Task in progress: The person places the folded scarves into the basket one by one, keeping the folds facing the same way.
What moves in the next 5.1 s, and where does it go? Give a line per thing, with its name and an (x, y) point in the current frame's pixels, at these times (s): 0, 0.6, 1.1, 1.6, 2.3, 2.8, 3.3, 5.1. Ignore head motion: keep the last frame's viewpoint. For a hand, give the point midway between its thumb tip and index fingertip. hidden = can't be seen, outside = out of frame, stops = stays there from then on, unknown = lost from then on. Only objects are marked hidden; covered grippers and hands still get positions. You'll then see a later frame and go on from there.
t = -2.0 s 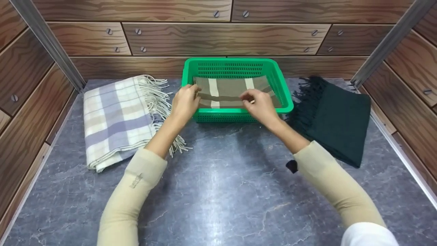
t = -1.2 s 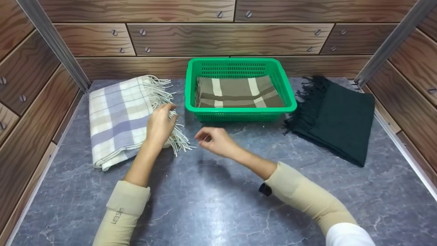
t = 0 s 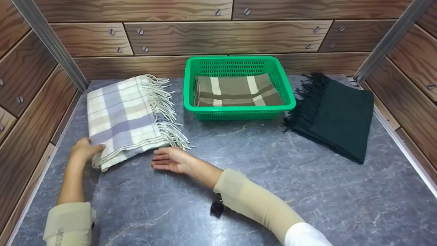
cream and lavender plaid scarf: (125, 121) (126, 121) (132, 121) (137, 121) (139, 126) (143, 131) (143, 134) (141, 140)
right hand: (163, 155) (159, 150) (163, 149) (166, 147) (173, 149) (178, 154) (181, 153) (197, 135)

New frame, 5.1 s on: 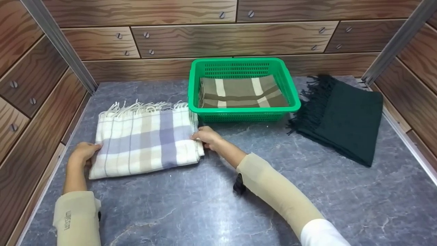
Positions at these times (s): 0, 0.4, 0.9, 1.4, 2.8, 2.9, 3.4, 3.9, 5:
cream and lavender plaid scarf: (146, 141) (148, 142) (147, 143) (145, 144) (132, 138) (131, 138) (128, 134) (128, 127) (141, 112)
left hand: (110, 150) (116, 153) stops
right hand: (202, 136) (203, 132) (201, 132) (201, 132) (191, 127) (190, 126) (187, 122) (191, 115) (204, 104)

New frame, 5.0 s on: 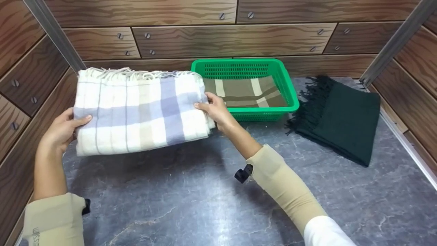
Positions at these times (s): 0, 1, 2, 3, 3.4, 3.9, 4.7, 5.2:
cream and lavender plaid scarf: (142, 111) (165, 105) (183, 99) (201, 94) (207, 94) (216, 92) (226, 87) (232, 85)
left hand: (101, 117) (126, 108) (144, 100) (161, 96) (168, 94) (177, 93) (186, 89) (191, 87)
right hand: (204, 103) (222, 100) (237, 95) (254, 90) (258, 90) (269, 88) (279, 85) (284, 84)

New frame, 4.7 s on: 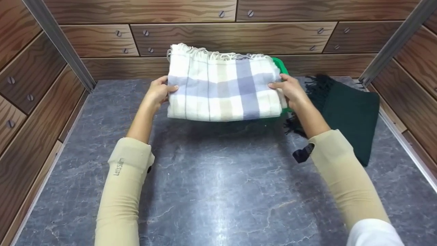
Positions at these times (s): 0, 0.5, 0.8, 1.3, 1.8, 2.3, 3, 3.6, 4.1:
cream and lavender plaid scarf: (225, 85) (231, 83) (235, 82) (242, 80) (244, 79) (245, 79) (245, 79) (248, 72) (250, 65)
left hand: (185, 87) (190, 85) (195, 84) (201, 82) (204, 81) (206, 80) (206, 80) (206, 71) (206, 63)
right hand: (278, 84) (283, 83) (288, 82) (294, 81) (293, 81) (293, 80) (294, 80) (297, 70) (300, 62)

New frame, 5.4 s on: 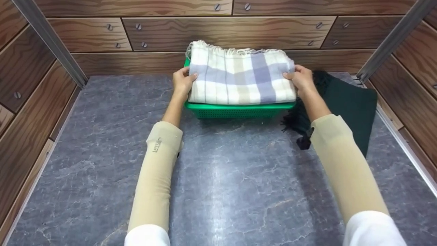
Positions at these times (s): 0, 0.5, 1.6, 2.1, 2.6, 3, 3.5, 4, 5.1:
dark green fringed scarf: (339, 113) (339, 113) (339, 113) (339, 113) (339, 113) (339, 113) (339, 113) (338, 116) (334, 123)
left hand: (202, 76) (203, 77) (202, 84) (207, 81) (241, 86) (272, 101) (303, 129) (301, 139) (307, 145)
right hand: (289, 76) (287, 78) (284, 80) (286, 80) (308, 85) (341, 103) unknown

